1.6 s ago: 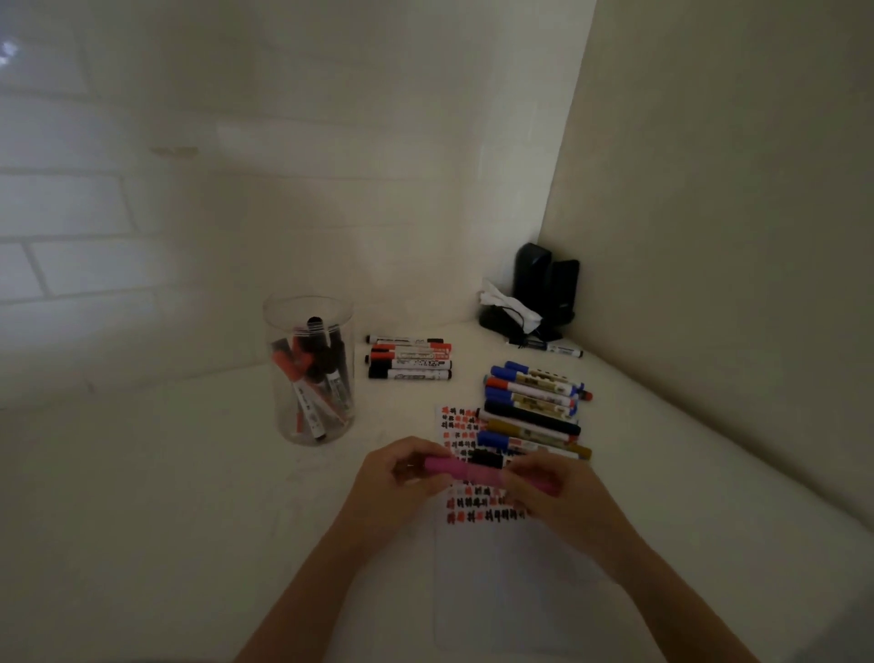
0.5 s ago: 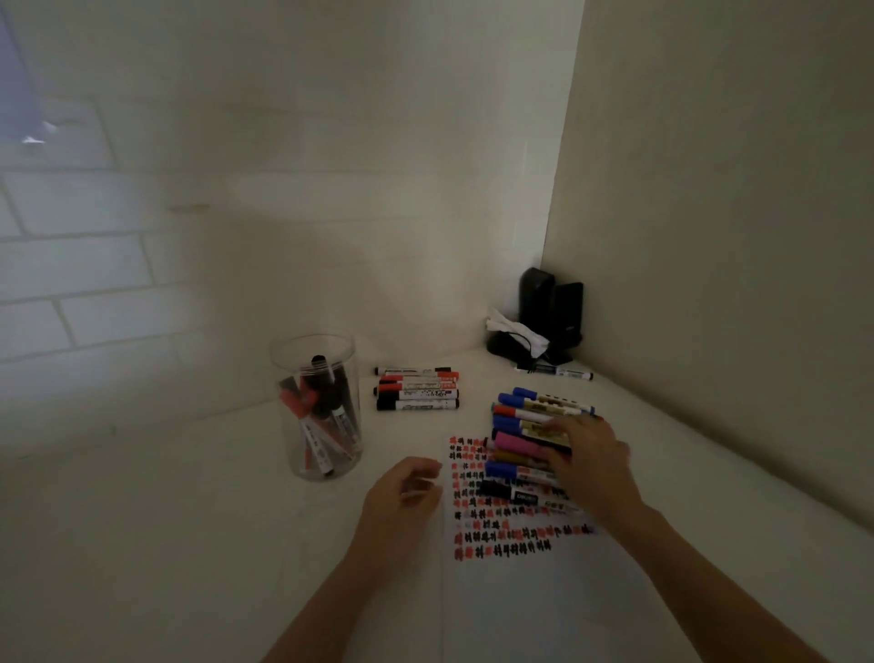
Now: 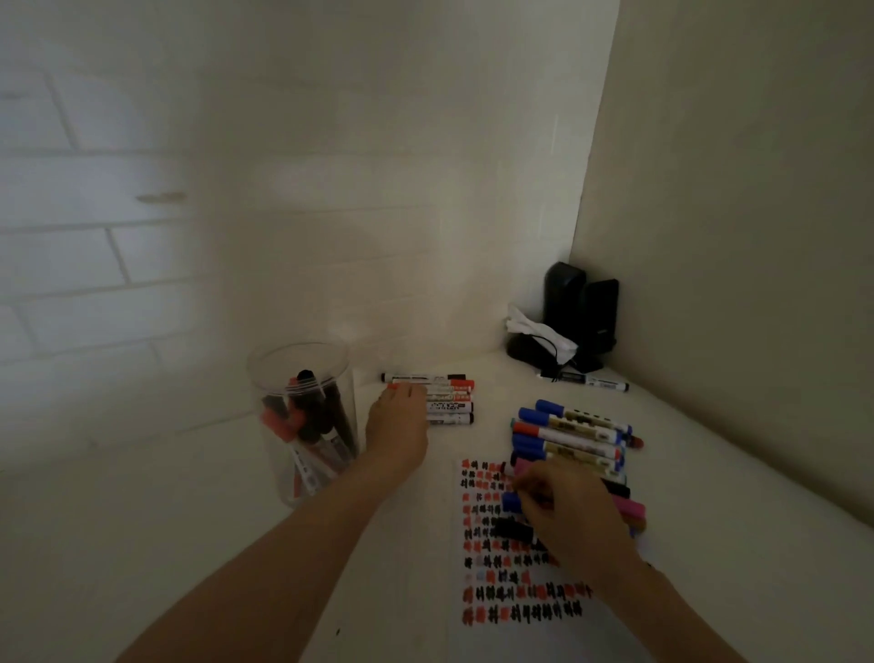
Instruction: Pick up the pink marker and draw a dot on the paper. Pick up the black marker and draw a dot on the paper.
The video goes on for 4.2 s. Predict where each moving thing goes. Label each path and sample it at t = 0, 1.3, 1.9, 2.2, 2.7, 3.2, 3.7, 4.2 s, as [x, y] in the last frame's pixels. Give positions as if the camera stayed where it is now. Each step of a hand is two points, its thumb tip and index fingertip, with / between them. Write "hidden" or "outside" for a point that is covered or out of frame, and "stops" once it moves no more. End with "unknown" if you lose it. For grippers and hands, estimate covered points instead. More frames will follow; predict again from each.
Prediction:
black marker with patterned white barrel: [445, 407] [552, 551] [674, 568] [672, 571] [663, 572] [661, 576] [668, 575] [660, 553]
left hand: [422, 412]/[422, 385] [478, 560]/[489, 561] [470, 557]/[475, 536] [471, 564]/[473, 539] [469, 564]/[471, 539] [469, 564]/[471, 539] [468, 563]/[469, 538] [456, 540]/[461, 532]
right hand: [516, 487]/[509, 477] [511, 535]/[507, 578] [610, 562]/[616, 585] [608, 563]/[623, 599] [600, 570]/[617, 601] [595, 576]/[619, 587] [600, 574]/[620, 600] [596, 536]/[589, 544]

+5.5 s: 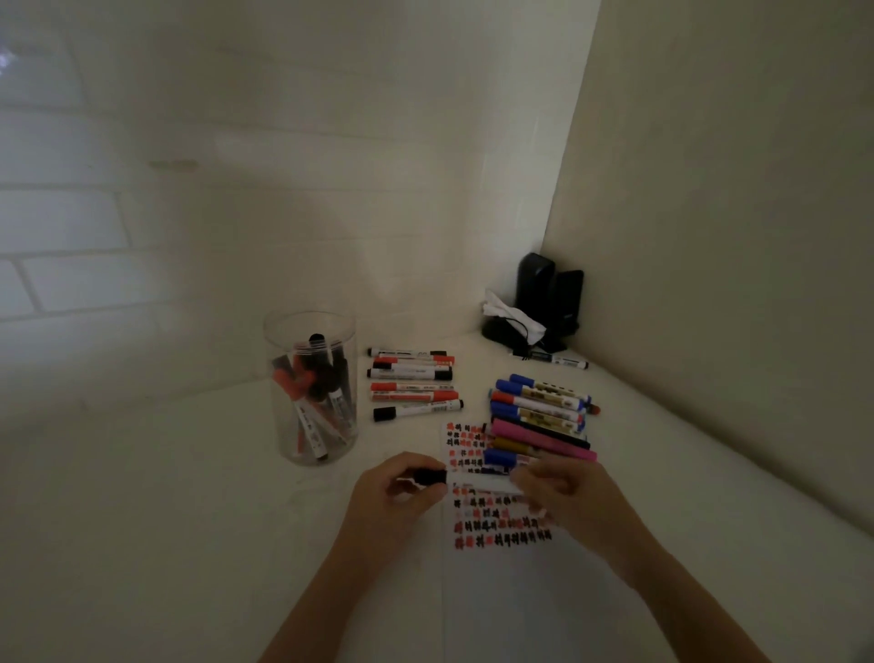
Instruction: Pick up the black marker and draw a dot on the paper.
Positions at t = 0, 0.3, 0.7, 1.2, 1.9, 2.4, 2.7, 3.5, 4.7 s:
black marker with patterned white barrel: [486, 483] [519, 457] [537, 418] stops
black marker with white barrel: [419, 409] [419, 409] [419, 409] [434, 406] [516, 476] [594, 483] [631, 493] [625, 495] [627, 501]
left hand: [442, 484]/[447, 467] [435, 479]/[435, 454] [424, 477]/[437, 466] [405, 418]/[408, 391] [490, 489]/[501, 482] [491, 532]/[470, 482] [491, 543]/[463, 487] stops
right hand: [512, 467]/[506, 473] [525, 453]/[518, 444] [552, 410]/[541, 409] [477, 472]/[466, 462] [490, 467]/[485, 488] [570, 472]/[553, 475] [576, 493]/[577, 506] [572, 509]/[578, 506] [568, 512]/[579, 512]

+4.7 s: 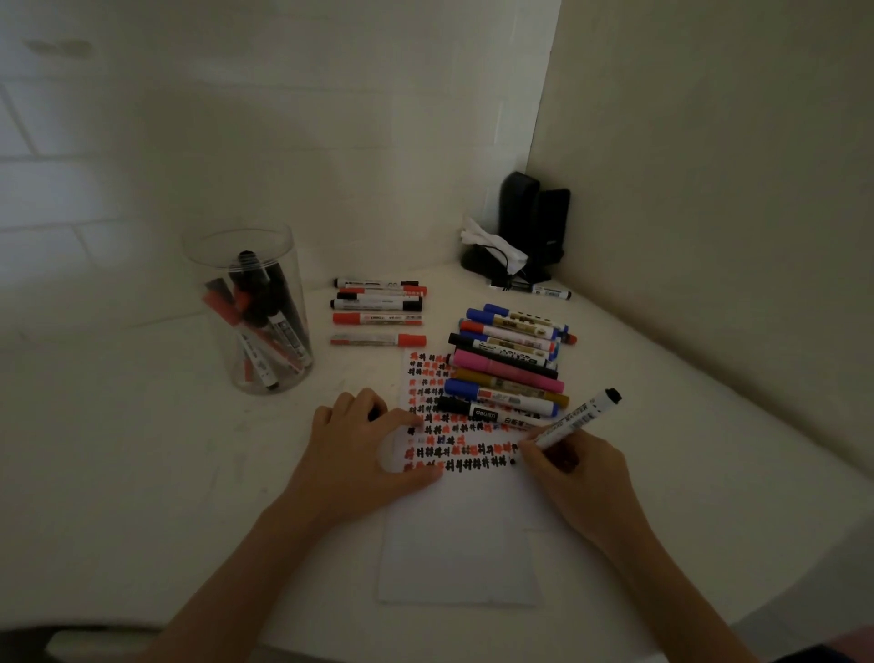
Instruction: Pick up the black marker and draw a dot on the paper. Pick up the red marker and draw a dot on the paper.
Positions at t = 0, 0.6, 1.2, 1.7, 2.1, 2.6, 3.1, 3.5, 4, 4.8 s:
black marker with white barrel: [571, 421] [568, 395] [436, 387] [403, 369] [411, 413] [497, 376] stops
red marker: [378, 339] [378, 339] [378, 339] [378, 339] [378, 339] [378, 339] [388, 337] [394, 337] [470, 389] [483, 431]
left hand: [440, 465]/[420, 416] [378, 422]/[390, 374] [385, 423]/[387, 406] [371, 412]/[372, 399] [377, 410]/[383, 398] [377, 407]/[388, 401] [362, 339]/[371, 311] [387, 334]/[386, 333] [382, 391]/[390, 389] [443, 446]/[448, 431]
right hand: [523, 438]/[535, 438] [512, 399]/[507, 414] [414, 385]/[412, 412] [372, 376]/[389, 396] [454, 401]/[450, 407] [512, 376]/[515, 369] [460, 396]/[452, 372] [452, 405]/[446, 360] [444, 388]/[440, 390] [466, 416]/[456, 430]

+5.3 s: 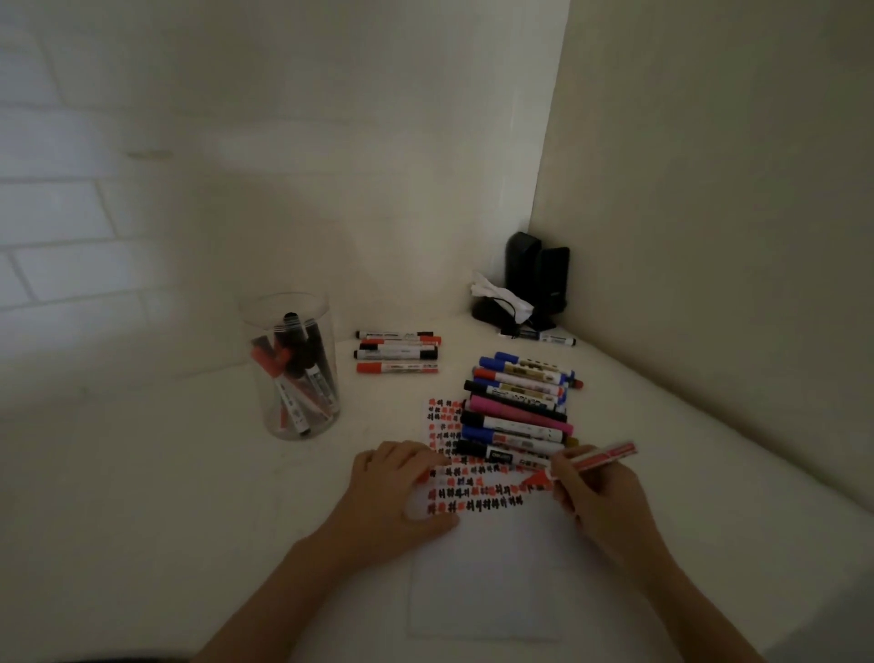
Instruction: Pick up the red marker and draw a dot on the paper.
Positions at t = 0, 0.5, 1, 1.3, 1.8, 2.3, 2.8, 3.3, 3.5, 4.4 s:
red marker: [584, 462] [587, 467] [581, 467] [580, 468] [581, 470] [607, 464] [503, 437] [473, 438] [462, 435] [359, 442]
left hand: [460, 510]/[452, 456] [456, 515]/[448, 474] [456, 515]/[448, 473] [456, 515]/[447, 473] [456, 516]/[448, 474] [423, 486]/[419, 453] [402, 457]/[407, 448] [407, 458]/[413, 446] [406, 455]/[414, 446] [334, 411]/[325, 391]
right hand: [555, 455]/[549, 477] [544, 473]/[551, 477] [537, 475]/[546, 478] [537, 474]/[546, 475] [538, 478]/[545, 478] [560, 463]/[559, 467] [473, 424]/[462, 448] [437, 429]/[436, 453] [427, 431]/[430, 453] [377, 477]/[386, 469]

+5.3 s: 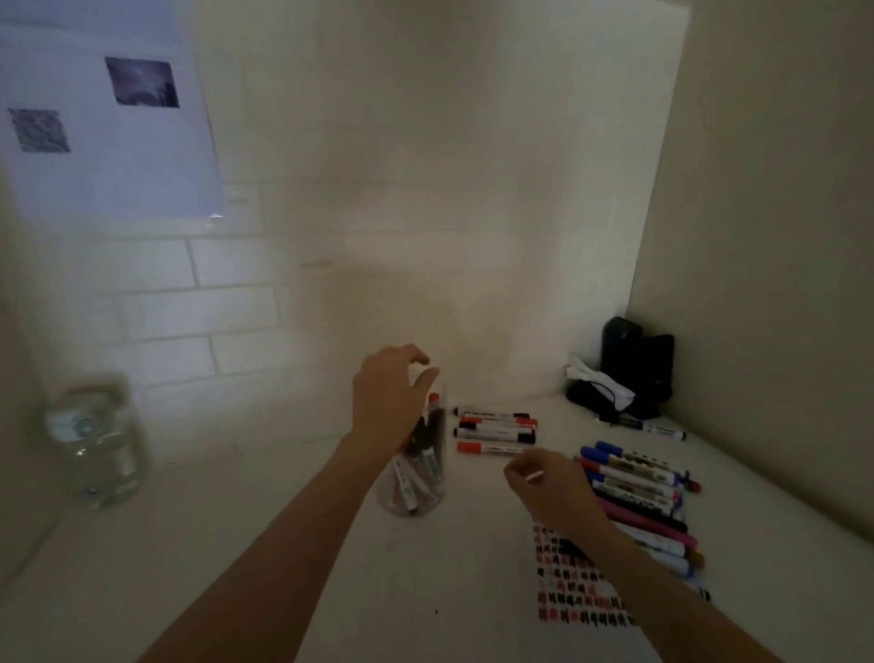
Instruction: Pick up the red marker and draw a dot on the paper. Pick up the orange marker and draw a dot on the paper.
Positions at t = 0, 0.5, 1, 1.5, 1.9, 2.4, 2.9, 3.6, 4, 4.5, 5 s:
orange marker: [494, 448] [494, 448] [494, 471] [617, 541] [635, 563] [644, 573] [588, 574] [664, 567] [736, 573] [726, 585] [717, 581]
left hand: [432, 362]/[426, 363] [500, 527]/[503, 526] [497, 527]/[500, 524] [518, 521]/[527, 522] [587, 565]/[596, 565] [619, 589]/[629, 577] [564, 531]/[592, 548] [569, 533]/[574, 529] [558, 560]/[554, 550] stops
right hand: [508, 466]/[508, 469] [522, 463]/[518, 431] [505, 470]/[514, 466] [644, 520]/[628, 533] [612, 547]/[608, 582] [611, 561]/[612, 599] [595, 579]/[579, 585] [662, 564]/[633, 545] [696, 570]/[685, 601] [674, 590]/[678, 585] [675, 589]/[679, 584]

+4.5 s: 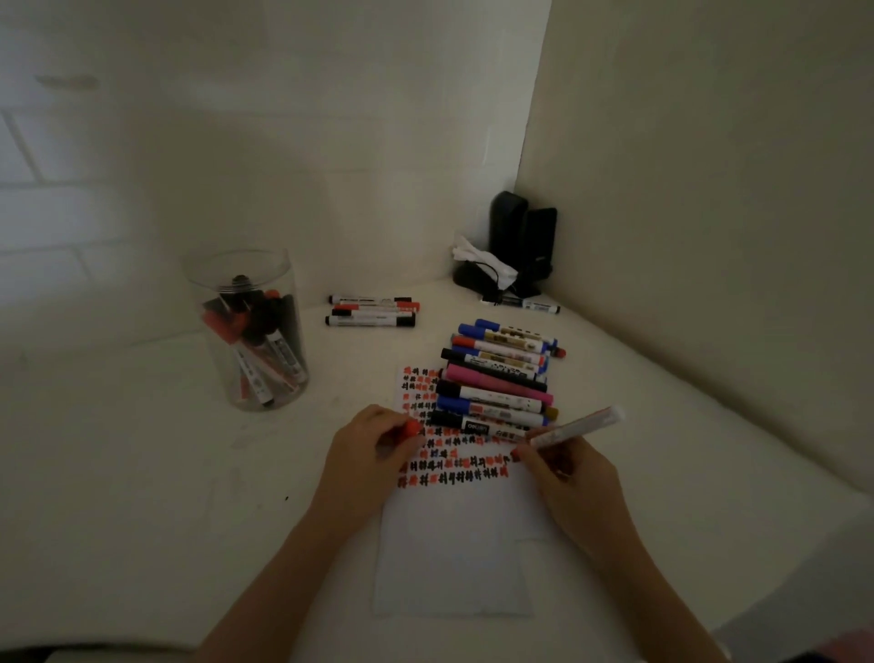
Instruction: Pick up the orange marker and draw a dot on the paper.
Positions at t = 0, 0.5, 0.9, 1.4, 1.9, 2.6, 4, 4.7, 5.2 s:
orange marker: [571, 431] [563, 429] [559, 429] [561, 428] [598, 427] [491, 403] [308, 379] [265, 278] [243, 296]
left hand: [422, 435]/[418, 420] [423, 436]/[418, 421] [420, 436]/[418, 417] [420, 440]/[419, 426] [407, 426]/[403, 416] [394, 419]/[392, 408] [266, 352]/[242, 322] [253, 220]/[237, 207] [357, 386]/[358, 374]
right hand: [525, 441]/[530, 437] [526, 440]/[531, 436] [523, 445]/[527, 439] [526, 443]/[530, 442] [549, 431]/[545, 427] [465, 388]/[452, 408] [318, 401]/[322, 401] [384, 367]/[380, 366] [409, 335]/[397, 309]

